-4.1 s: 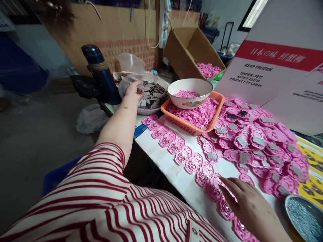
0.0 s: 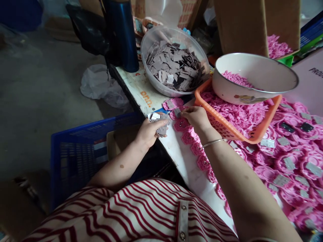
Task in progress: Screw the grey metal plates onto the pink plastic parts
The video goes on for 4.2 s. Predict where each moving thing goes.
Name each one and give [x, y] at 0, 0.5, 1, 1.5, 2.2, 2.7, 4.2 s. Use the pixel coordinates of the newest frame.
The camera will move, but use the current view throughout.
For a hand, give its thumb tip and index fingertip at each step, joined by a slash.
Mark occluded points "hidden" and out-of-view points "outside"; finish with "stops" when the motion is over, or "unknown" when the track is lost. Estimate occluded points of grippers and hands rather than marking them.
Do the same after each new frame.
bunch of grey metal plates: [160, 124] [162, 126] [164, 127] [164, 128] [164, 131] [162, 129] [171, 139]
grey metal plate: hidden hidden [174, 121] [178, 118] [182, 126] [181, 123] [180, 126]
left hand: [169, 120]/[163, 115] [171, 123]/[166, 116] [175, 125]/[168, 118] [175, 125]/[169, 118] [175, 125]/[168, 122] [171, 124]/[164, 120] [186, 138]/[179, 135]
right hand: [179, 107]/[181, 111] [168, 118]/[173, 123] [175, 116]/[178, 123] [182, 114]/[182, 116] [186, 130]/[184, 127] [181, 116]/[184, 122] [192, 136]/[191, 138]

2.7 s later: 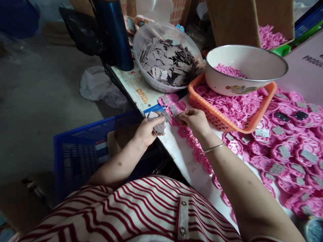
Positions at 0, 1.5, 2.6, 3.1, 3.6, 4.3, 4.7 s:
bunch of grey metal plates: [157, 123] [167, 132] [153, 127] [162, 133] [172, 142] [179, 146] [177, 145]
grey metal plate: hidden [183, 131] [162, 141] [184, 130] stops
left hand: [166, 117]/[160, 115] [181, 130]/[175, 128] [161, 121]/[157, 116] [172, 127]/[168, 124] [186, 137]/[181, 133] [191, 145]/[186, 142] [188, 142]/[182, 141]
right hand: [177, 110]/[180, 116] [187, 129]/[188, 131] [167, 149]/[163, 145] [188, 130]/[186, 129] [181, 130]/[180, 134] [193, 140]/[193, 141] [196, 136]/[197, 138]

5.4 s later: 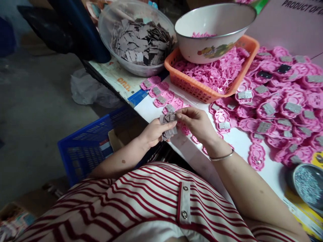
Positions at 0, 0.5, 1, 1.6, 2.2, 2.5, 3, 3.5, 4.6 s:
bunch of grey metal plates: [168, 126] [169, 127] [167, 124] [151, 115] [167, 130] [172, 134] [173, 134] [175, 137] [182, 143]
left hand: [180, 122]/[176, 122] [174, 117]/[176, 121] [169, 115]/[173, 120] [151, 106]/[155, 109] [170, 119]/[171, 124] [180, 126]/[179, 132] [181, 127]/[179, 130] [184, 130]/[183, 131] [196, 138]/[189, 137]
right hand: [173, 112]/[176, 116] [179, 120]/[179, 118] [189, 117]/[191, 121] [168, 122]/[166, 126] [188, 127]/[188, 127] [187, 132]/[189, 129] [191, 126]/[193, 128] [186, 131]/[188, 130] [196, 140]/[196, 138]

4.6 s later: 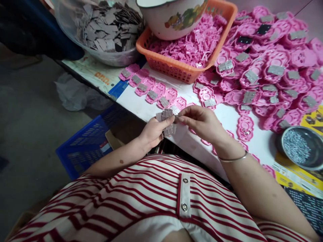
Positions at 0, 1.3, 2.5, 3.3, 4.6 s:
bunch of grey metal plates: [167, 123] [183, 141] [186, 146] [182, 141] [200, 158]
grey metal plate: hidden [185, 130] [197, 131] stops
grey metal plate: hidden hidden [201, 148] [216, 140] hidden
left hand: [178, 115]/[174, 117] [197, 135]/[191, 135] [202, 142]/[197, 141] [195, 136]/[191, 137] [220, 157]/[211, 151]
right hand: [177, 115]/[180, 116] [191, 129]/[190, 129] [210, 151]/[200, 148] [217, 135]/[213, 133] [210, 149]/[207, 143]

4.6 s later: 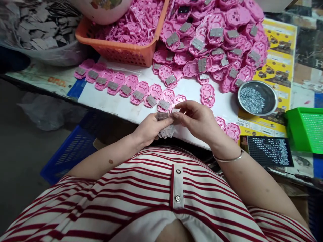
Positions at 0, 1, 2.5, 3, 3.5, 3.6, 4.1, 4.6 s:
bunch of grey metal plates: [166, 126] [174, 136] [178, 142] [178, 142] [181, 149] [181, 147] [185, 147] [185, 141]
grey metal plate: [175, 114] [173, 124] hidden [189, 120] stops
grey metal plate: hidden hidden [185, 126] [203, 128] stops
grey metal plate: hidden hidden hidden [188, 135] [193, 131] [191, 132] [221, 136] [214, 136]
left hand: [180, 118]/[177, 118] [190, 129]/[185, 130] [195, 132]/[190, 134] [194, 132]/[189, 135] [199, 141]/[192, 140] [199, 140]/[191, 140] [204, 140]/[196, 137] [196, 130]/[195, 130]
right hand: [173, 115]/[172, 112] [175, 119]/[176, 122] [193, 122]/[192, 125] [194, 142]/[192, 141] [195, 129]/[193, 127] [196, 130]/[196, 128] [224, 135]/[226, 137] [214, 135]/[214, 132]

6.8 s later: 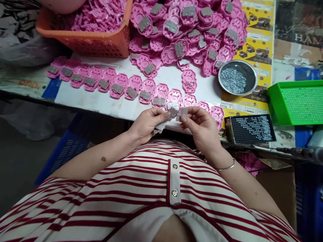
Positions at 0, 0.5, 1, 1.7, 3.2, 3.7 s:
bunch of grey metal plates: [164, 122] [167, 123] [166, 128] [152, 123] hidden hidden
grey metal plate: [182, 113] [215, 125] [216, 123] [218, 120] stops
grey metal plate: hidden [175, 117] [180, 117] [199, 78] [193, 81] [193, 81]
left hand: [176, 112]/[166, 117] [179, 117]/[168, 119] [179, 118]/[175, 121] [165, 108]/[163, 112] outside unknown
right hand: [182, 116]/[185, 111] [218, 122]/[217, 122] [184, 115]/[184, 110] [202, 78]/[203, 75] unknown

